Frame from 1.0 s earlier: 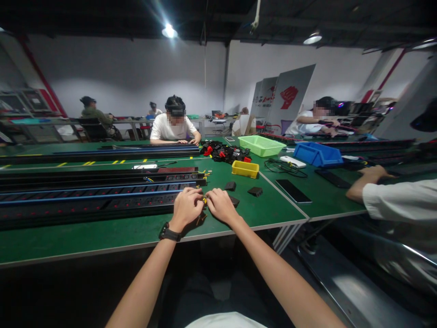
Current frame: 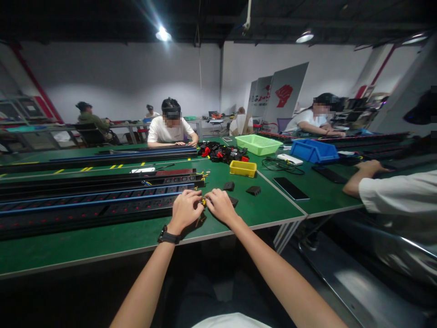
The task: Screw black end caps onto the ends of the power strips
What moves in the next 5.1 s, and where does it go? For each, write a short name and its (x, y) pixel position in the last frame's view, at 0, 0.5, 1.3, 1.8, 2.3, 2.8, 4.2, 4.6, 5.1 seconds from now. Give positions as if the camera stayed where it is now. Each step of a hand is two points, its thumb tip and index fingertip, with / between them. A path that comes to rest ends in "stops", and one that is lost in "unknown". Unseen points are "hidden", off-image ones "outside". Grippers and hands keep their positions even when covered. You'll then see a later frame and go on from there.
left hand: (200, 203)/(204, 201) (200, 203)/(204, 201) (206, 203)/(204, 200) (206, 203)/(203, 201) (206, 203)/(205, 201) (204, 201)/(202, 202) (205, 202)/(204, 201) (205, 202)/(203, 201) (189, 221)/(191, 217)
right hand: (206, 200)/(206, 199) (207, 199)/(207, 200) (208, 199)/(208, 199) (208, 199)/(208, 200) (209, 199)/(209, 199) (209, 198)/(209, 199) (214, 197)/(207, 193) (245, 198)/(242, 193) (250, 221)/(244, 215)

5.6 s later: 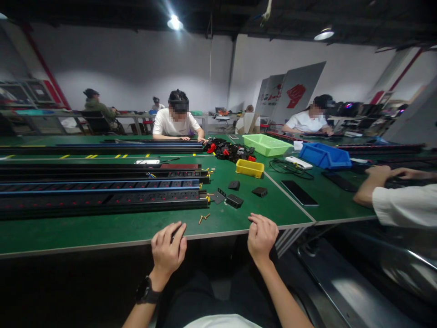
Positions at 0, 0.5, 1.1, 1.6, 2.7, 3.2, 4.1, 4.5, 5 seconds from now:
left hand: (182, 237)/(187, 226) (181, 239)/(186, 226) (181, 238)/(185, 226) (181, 238)/(185, 226) (181, 238)/(186, 226) (182, 238)/(185, 226) (182, 238)/(187, 224) (182, 238)/(185, 226) (200, 239)/(203, 226)

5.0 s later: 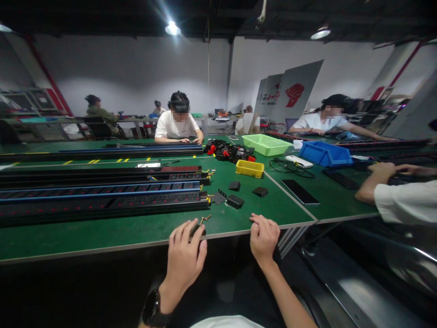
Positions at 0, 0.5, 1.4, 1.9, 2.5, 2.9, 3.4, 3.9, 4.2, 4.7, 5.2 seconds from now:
brass screw: (201, 220) hidden hidden (194, 217) (191, 219) (192, 219) hidden hidden hidden hidden hidden
left hand: (202, 240)/(204, 227) (207, 242)/(207, 222) (190, 222)/(192, 218) (194, 220)/(197, 211) (193, 221)/(195, 220) (195, 219)/(195, 221) (193, 218)/(194, 220) (194, 219)/(196, 218) (193, 219)/(196, 216) stops

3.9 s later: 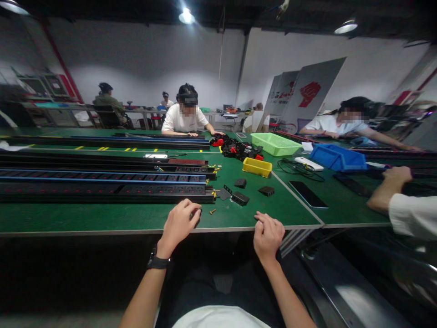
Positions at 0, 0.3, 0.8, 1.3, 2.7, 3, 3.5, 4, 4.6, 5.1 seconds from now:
left hand: (198, 210)/(201, 210) (198, 210)/(200, 208) (197, 210)/(199, 209) (196, 209)/(198, 208) (199, 210)/(198, 213) (196, 207)/(197, 209) (193, 209)/(196, 204) (191, 207)/(194, 205) (195, 210)/(197, 204) (179, 217)/(181, 217)

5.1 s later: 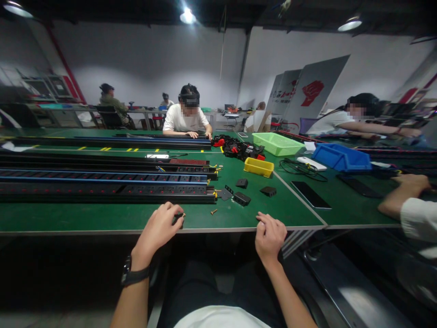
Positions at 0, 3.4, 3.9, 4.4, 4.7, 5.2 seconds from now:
brass screw: (180, 215) (208, 177) stops
left hand: (181, 217)/(182, 216) (207, 177)/(205, 178) (208, 178)/(210, 178) (208, 177)/(211, 181) (206, 176)/(208, 177) (207, 174)/(208, 176)

